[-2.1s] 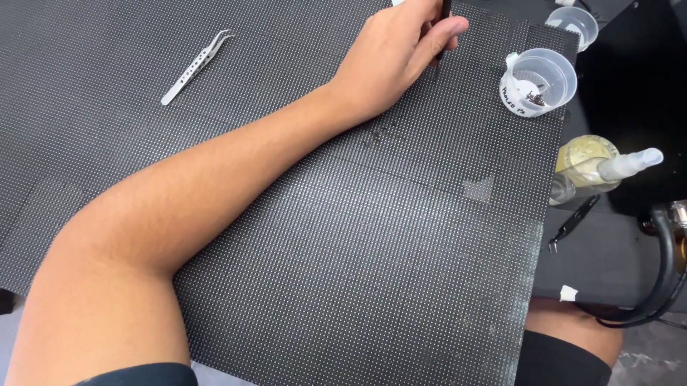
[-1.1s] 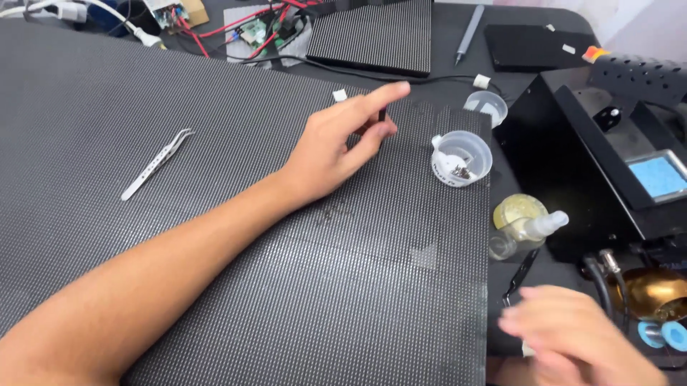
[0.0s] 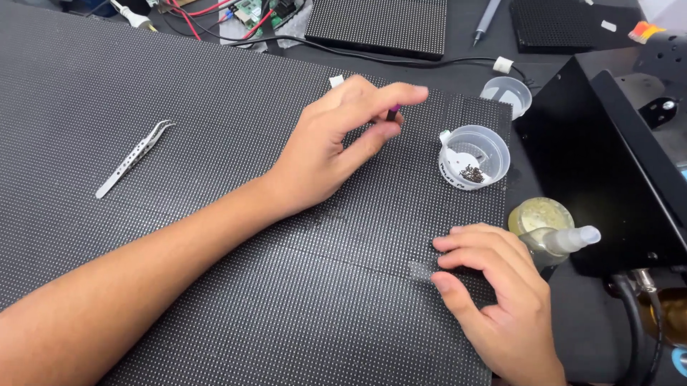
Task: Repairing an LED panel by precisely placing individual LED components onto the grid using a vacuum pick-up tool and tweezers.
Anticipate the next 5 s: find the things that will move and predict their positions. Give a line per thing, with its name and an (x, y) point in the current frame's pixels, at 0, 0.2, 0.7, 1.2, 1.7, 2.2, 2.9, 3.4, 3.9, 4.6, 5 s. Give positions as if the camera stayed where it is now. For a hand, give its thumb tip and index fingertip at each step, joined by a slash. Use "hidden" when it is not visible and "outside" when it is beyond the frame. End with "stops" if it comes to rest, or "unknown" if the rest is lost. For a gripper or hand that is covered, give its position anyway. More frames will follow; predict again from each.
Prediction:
black precision screwdriver with magenta cap: (391, 118) (391, 119) (388, 120) (389, 115) (390, 118) (391, 119) (480, 224) (498, 222) (491, 217) stops
left hand: (392, 126)/(419, 95) (398, 126)/(417, 95) (398, 133)/(418, 87) (399, 132)/(418, 87) (389, 128)/(419, 93) (400, 131)/(422, 92) (489, 241)/(509, 212) (393, 139)/(408, 157) (327, 197)/(316, 194) (327, 190)/(317, 197) (333, 184)/(320, 183)
right hand: (439, 270)/(442, 268) (434, 270)/(439, 263) (436, 267)/(438, 263) (440, 266)/(440, 264) (440, 263)/(440, 264) (442, 263)/(442, 264) (455, 275)/(463, 231) (484, 238)/(465, 233) (479, 236)/(464, 226) stops

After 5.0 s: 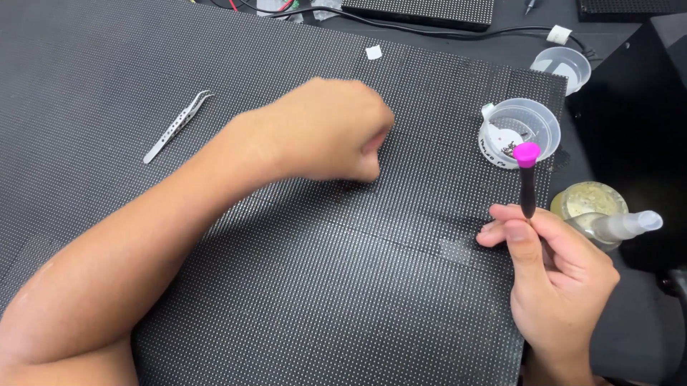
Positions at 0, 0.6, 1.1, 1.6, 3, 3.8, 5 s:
black precision screwdriver with magenta cap: (528, 195) (525, 195) (523, 194) (519, 193) (509, 193) (506, 191) (480, 196)
left hand: (365, 159)/(352, 157) (356, 118)/(363, 108) (357, 117)/(380, 110) (352, 155)/(359, 159) (380, 118)/(380, 123) (384, 116)/(371, 121) (442, 181)/(473, 133)
right hand: (514, 216)/(501, 207) (512, 216)/(499, 208) (512, 214)/(499, 206) (512, 215)/(499, 208) (511, 213)/(491, 224) (512, 213)/(490, 229) (492, 221)/(478, 234)

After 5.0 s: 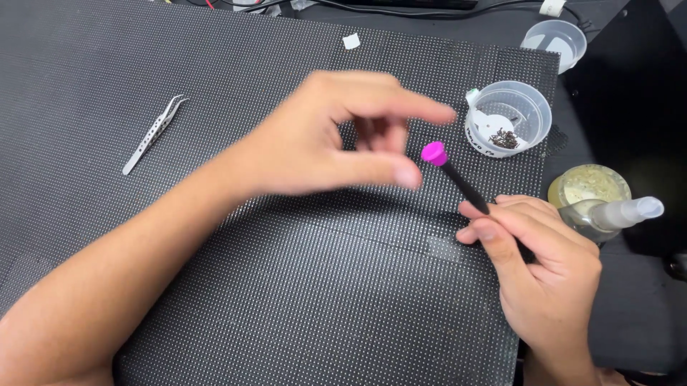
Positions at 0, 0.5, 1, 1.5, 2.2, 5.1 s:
black precision screwdriver with magenta cap: (466, 189) (326, 53) (341, 65) (342, 67) (350, 67) (459, 162)
left hand: (417, 178)/(448, 123) (328, 24)/(331, 33) (358, 73)/outside (359, 76)/(350, 9) (362, 73)/(368, 17) (359, 119)/(347, 121)
right hand: (479, 215)/(465, 228) (474, 218)/(465, 215) (482, 217)/(468, 218) (482, 217)/(467, 219) (482, 216)/(468, 219) (525, 216)/(491, 208)

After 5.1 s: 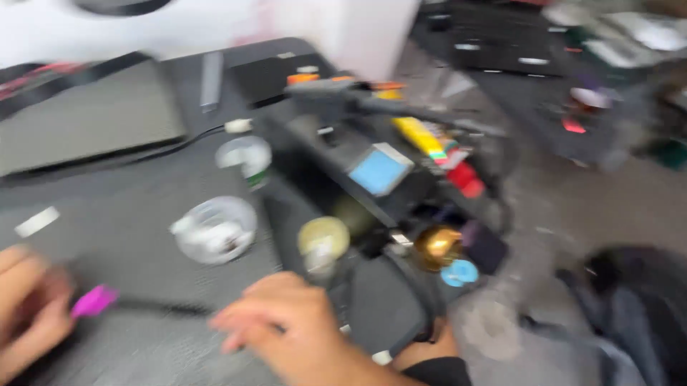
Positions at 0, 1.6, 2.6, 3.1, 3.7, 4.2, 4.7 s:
black precision screwdriver with magenta cap: (156, 307) (182, 296) (148, 325) (153, 321) (156, 345) outside outside
left hand: (75, 295)/(62, 304) (50, 304)/(33, 316) (70, 308)/(73, 304) unknown
right hand: (233, 316)/(215, 320) (220, 314)/(216, 330) (216, 327)/(206, 332) (227, 320)/(214, 324) (226, 328)/(212, 331) (204, 332)/(197, 349) (203, 334)/(197, 351)

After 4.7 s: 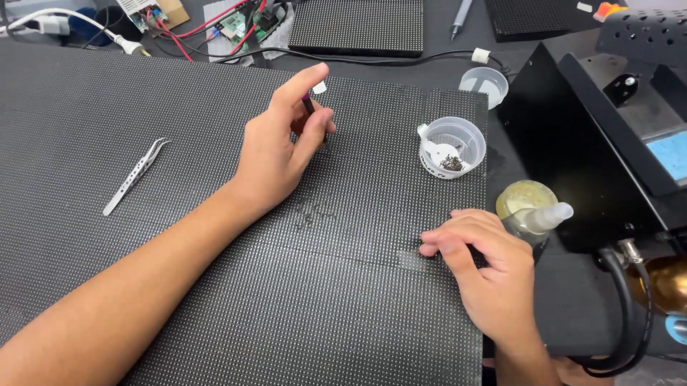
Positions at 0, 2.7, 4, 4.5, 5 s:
black precision screwdriver with magenta cap: (312, 113) hidden (417, 213) (418, 204) (426, 198)
right hand: (444, 233)/(424, 244) (458, 242)/(446, 225) (460, 233)/(445, 235) (459, 232)/(450, 234) (469, 226)/(454, 229)

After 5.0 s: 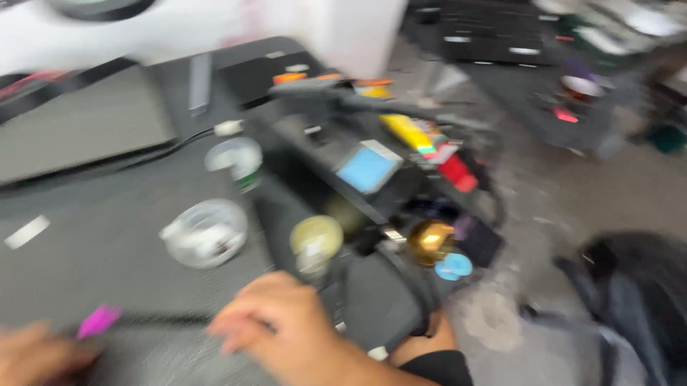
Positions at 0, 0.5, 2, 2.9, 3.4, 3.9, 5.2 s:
black precision screwdriver with magenta cap: (161, 320) (175, 301) (169, 305) (166, 310) (164, 309) (163, 309) (139, 346)
left hand: (83, 363)/(103, 342) outside/(12, 377) (62, 304)/(51, 310) (79, 294)/(67, 302) (82, 292)/(69, 309) (72, 294)/(70, 309) (94, 379)/(120, 342)
right hand: (220, 320)/(215, 327) (208, 313)/(206, 324) (200, 324)/(199, 327) (199, 323)/(199, 335) (200, 321)/(200, 331) (198, 321)/(199, 331) (191, 332)/(194, 328)

